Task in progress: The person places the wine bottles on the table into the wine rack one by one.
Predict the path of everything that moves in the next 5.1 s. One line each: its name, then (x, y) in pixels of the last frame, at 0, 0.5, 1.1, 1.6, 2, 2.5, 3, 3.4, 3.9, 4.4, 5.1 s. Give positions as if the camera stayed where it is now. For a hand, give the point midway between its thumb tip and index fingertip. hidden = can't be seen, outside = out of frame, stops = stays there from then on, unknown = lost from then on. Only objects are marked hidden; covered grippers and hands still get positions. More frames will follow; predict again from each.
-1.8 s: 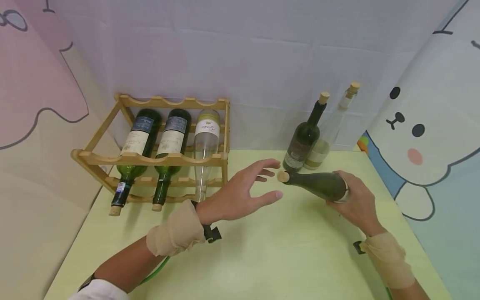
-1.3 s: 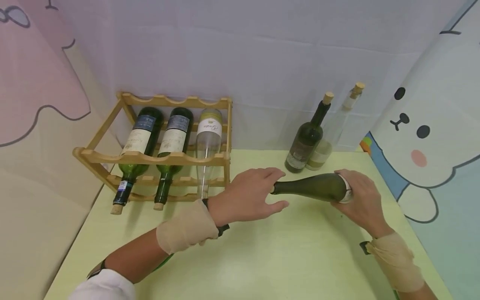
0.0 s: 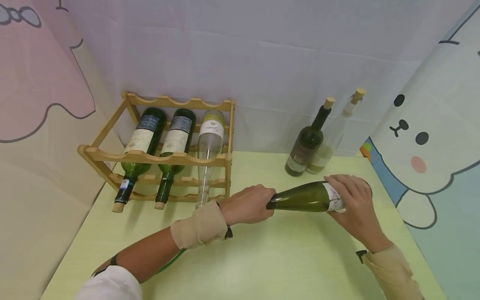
tapered green wine bottle with white floral label: (312, 197) (306, 193) (291, 187) (274, 166) (244, 144) (211, 129) (202, 132) stops
left hand: (270, 209) (267, 215) (249, 216) (239, 205) (220, 191) (203, 184) (199, 184) (199, 186) (204, 188) (206, 186) (207, 177)
right hand: (326, 194) (340, 186) (335, 179) (314, 173) (298, 163) (269, 141) (247, 124) (232, 115) stops

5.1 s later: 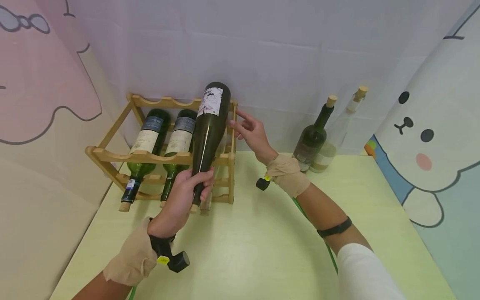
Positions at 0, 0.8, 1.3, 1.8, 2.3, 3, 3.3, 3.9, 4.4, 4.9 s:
dark green wine bottle with brown label: (312, 138) (312, 138) (312, 138) (312, 138) (312, 138) (312, 138) (312, 138) (311, 139) (307, 144) (302, 153)
left hand: (211, 176) (206, 170) (209, 172) (210, 173) (208, 167) (144, 160) (168, 180) (274, 233) (272, 224) (270, 223)
right hand: (233, 116) (233, 117) (233, 116) (233, 116) (235, 118) (316, 140) (323, 138) (312, 131) (308, 137) (300, 147)

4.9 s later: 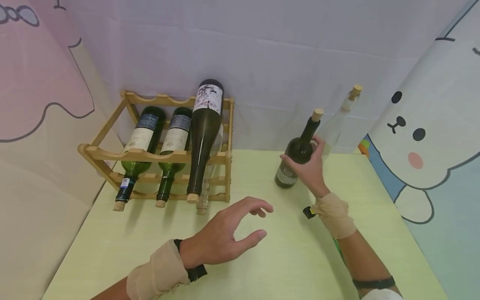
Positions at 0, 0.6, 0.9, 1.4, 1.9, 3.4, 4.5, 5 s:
dark green wine bottle with brown label: (299, 152) (297, 168) (295, 176) (293, 180) (285, 185) (295, 179) (253, 142) (221, 122)
left hand: (268, 221) (270, 229) (273, 230) (277, 199) (262, 177) (251, 176) (205, 157) (186, 148)
right hand: (296, 146) (291, 163) (286, 173) (282, 178) (280, 185) (291, 169) (322, 131) (282, 135)

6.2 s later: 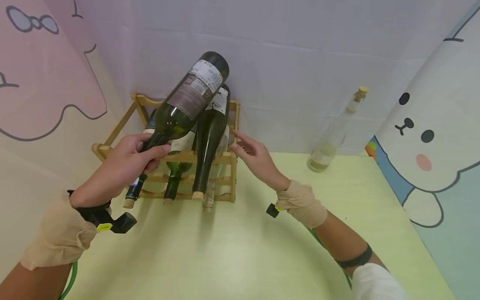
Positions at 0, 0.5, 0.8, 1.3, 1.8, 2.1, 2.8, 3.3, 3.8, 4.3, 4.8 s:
dark green wine bottle with brown label: (184, 106) (168, 111) (166, 116) (167, 125) (170, 130) (171, 128) (172, 127) (173, 126) (173, 125) (175, 121) (174, 121)
left hand: (167, 148) (158, 153) (157, 157) (160, 164) (165, 167) (167, 163) (169, 160) (170, 160) (169, 169) (169, 165) (172, 163)

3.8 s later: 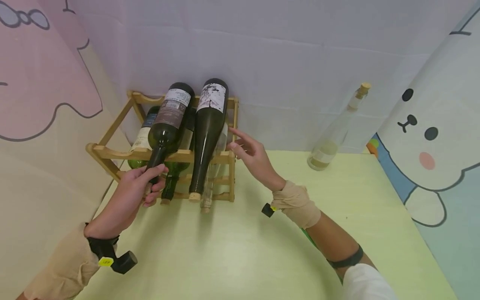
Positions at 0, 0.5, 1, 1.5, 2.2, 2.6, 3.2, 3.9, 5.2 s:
clear wine bottle with white and gold label: (336, 129) (336, 129) (336, 129) (336, 129) (336, 129) (336, 129) (335, 129) (326, 135) (293, 168)
left hand: (165, 169) (166, 165) (168, 163) (143, 162) (151, 115) (236, 173) (232, 166) (225, 163) (249, 178)
right hand: (230, 137) (230, 137) (230, 136) (270, 152) (338, 142) (329, 140) (321, 146) (317, 154) (314, 156)

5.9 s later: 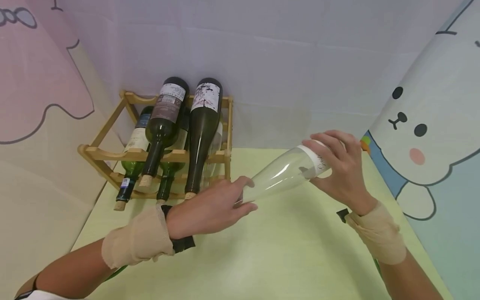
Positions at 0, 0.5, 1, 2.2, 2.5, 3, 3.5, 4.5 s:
clear wine bottle with white and gold label: (283, 172) (278, 169) (268, 151) (205, 114) (188, 115) (146, 111) (119, 124) (114, 137)
left hand: (254, 198) (246, 197) (233, 185) (185, 158) (172, 157) (138, 154) (112, 173) (112, 176)
right hand: (302, 155) (303, 156) (331, 135) (230, 123) stops

